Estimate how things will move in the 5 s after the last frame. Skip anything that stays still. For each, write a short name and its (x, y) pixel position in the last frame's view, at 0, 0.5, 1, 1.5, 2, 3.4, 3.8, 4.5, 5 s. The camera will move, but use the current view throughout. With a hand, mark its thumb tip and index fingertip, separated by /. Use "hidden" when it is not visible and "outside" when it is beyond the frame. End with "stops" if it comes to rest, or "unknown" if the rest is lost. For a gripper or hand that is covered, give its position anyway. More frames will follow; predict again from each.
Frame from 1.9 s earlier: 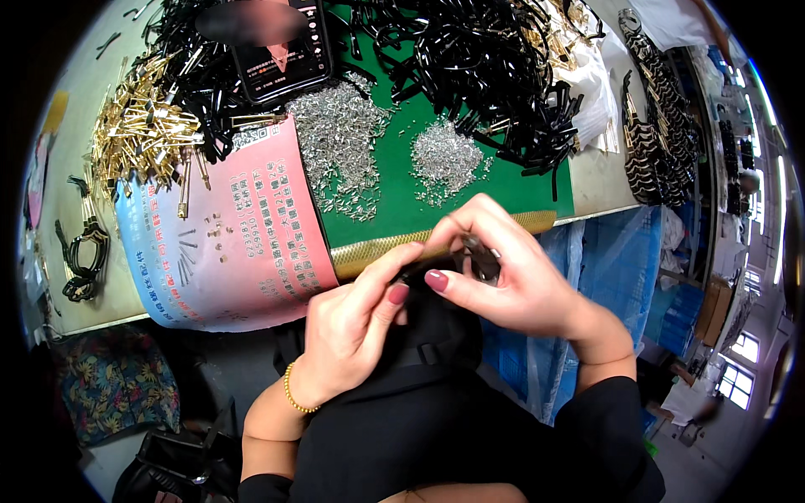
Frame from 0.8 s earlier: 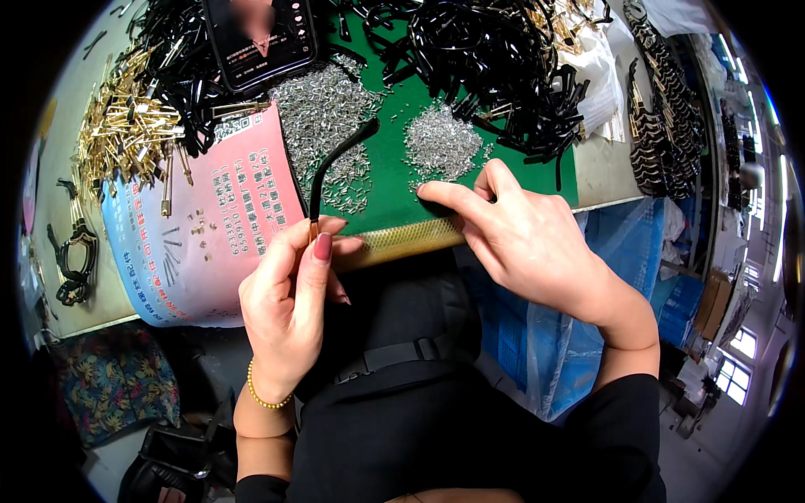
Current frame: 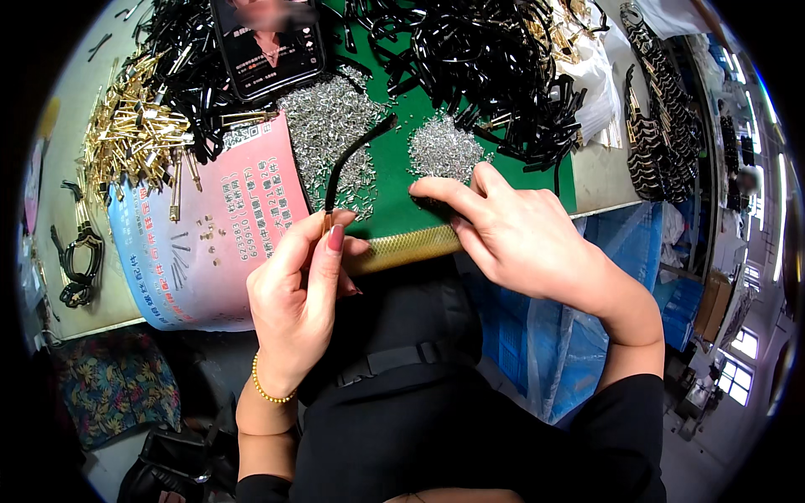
black electric screwdriver: (440, 207) (463, 293) (384, 242) (211, 59) hidden (445, 215) (445, 215) (479, 299) (572, 153)
black and gold temple arm: (342, 161) (366, 167) (304, 198) (248, 232) (204, 263) (307, 336) (294, 311) (332, 282) (225, 266)
black and gold temple arm: hidden hidden hidden hidden hidden (346, 207) (342, 196) (371, 183) (236, 169)
black and gold temple arm: hidden hidden hidden hidden (191, 197) (162, 188) stops
left hand: (334, 235)/(345, 214) (349, 239)/(350, 210) (218, 241)/(203, 201) (227, 150)/(229, 134) (176, 211)/(166, 204) (357, 256)/(361, 251) (350, 251)/(357, 241) (365, 248)/(367, 217) (254, 223)/(258, 199)
right hand: (465, 227)/(427, 188) (405, 253)/(373, 211) (357, 259)/(348, 211) (233, 80)/(234, 67) (218, 149)/(223, 137) (475, 236)/(441, 201) (476, 233)/(440, 198) (419, 261)/(389, 217) (455, 216)/(448, 167)

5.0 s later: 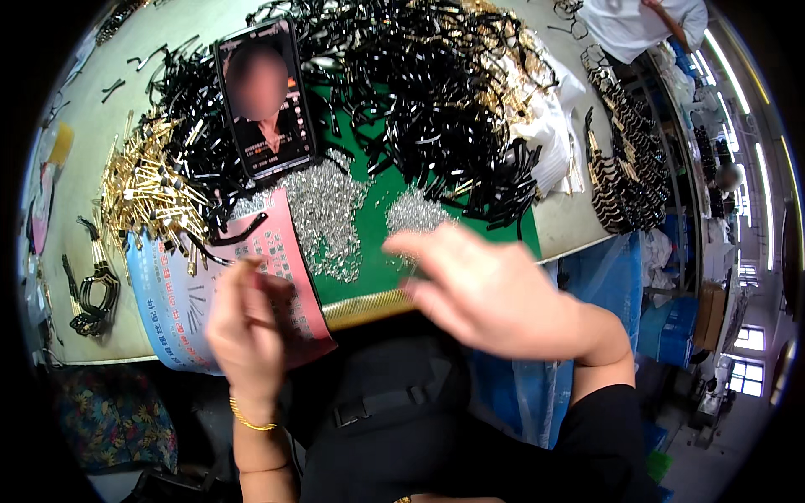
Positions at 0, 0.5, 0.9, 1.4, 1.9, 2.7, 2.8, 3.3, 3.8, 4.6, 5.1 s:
black electric screwdriver: (517, 210) (560, 101) (470, 318) (391, 283) (388, 281) (370, 292) (369, 291) (357, 290) (407, 276) stops
black and gold temple arm: (235, 317) (158, 296) (168, 381) (262, 355) (155, 282) (247, 283) (250, 288) (245, 271) (266, 268) (139, 270) (271, 446)
black and gold temple arm: (243, 236) (152, 224) (125, 308) (256, 213) (157, 244) (268, 273) (272, 276) (257, 251) (266, 233) (204, 168) (204, 168)
black eyeglass front frame: hidden hidden (382, 281) (294, 319) (280, 311) (306, 360) (306, 361) (303, 362) (301, 361) (269, 280) (269, 280)
left hand: (260, 282)/(263, 262) (179, 253)/(189, 233) (174, 301)/(174, 268) (264, 263)/(276, 249) (212, 255)/(213, 232) (275, 300)/(280, 281) (275, 300)/(282, 286) (274, 281)/(278, 276) (282, 285)/(277, 275) (156, 293)/(165, 255) (285, 375)/(267, 384)
right hand: (422, 274)/(413, 235) (533, 93)/(542, 100) (399, 253)/(399, 257) (418, 297)/(380, 272) (415, 295)/(380, 268) (378, 311)/(321, 296) (378, 311)/(321, 294) (363, 307)/(307, 288) (347, 297)/(316, 272) (416, 291)/(370, 262) (411, 291)/(353, 256)

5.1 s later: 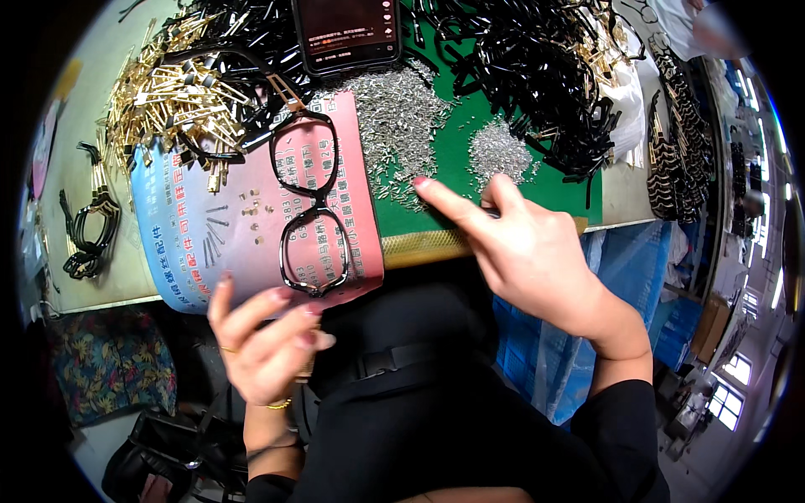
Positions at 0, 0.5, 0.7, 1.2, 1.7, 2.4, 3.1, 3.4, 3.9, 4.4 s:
black electric screwdriver: (488, 214) (502, 224) (508, 229) (522, 240) (517, 225) (487, 252) (447, 232) (464, 243) (491, 260) (601, 169)
black and gold temple arm: (299, 409) (271, 333) (278, 339) (302, 299) (295, 331) hidden hidden hidden hidden hidden
black and gold temple arm: (249, 57) (225, 42) (226, 44) (206, 58) (225, 73) hidden hidden hidden hidden hidden
black eyeglass front frame: (317, 201) (310, 168) (312, 168) (315, 164) (321, 164) hidden hidden hidden hidden hidden
stack of assembled black and gold eyeglasses: (91, 228) (91, 228) (91, 228) (91, 228) (91, 228) (81, 233) (625, 85) (661, 114) (663, 153) (663, 153)
left hand: (321, 320)/(300, 332) (322, 276)/(311, 276) (325, 275)/(316, 272) (310, 266)/(313, 264) (330, 266)/(320, 260) (131, 212)/(89, 208) (639, 124)/(643, 59) (687, 156)/(677, 128) (660, 204)/(672, 173) (197, 173)/(233, 152)
right hand: (481, 233)/(427, 183) (430, 271)/(363, 236) (430, 271)/(366, 239) (423, 274)/(358, 244) (391, 258)/(356, 225) (468, 234)/(448, 226) (444, 174)/(407, 200) (395, 185)/(367, 165) (466, 184)/(438, 190) (593, 147)/(600, 140)

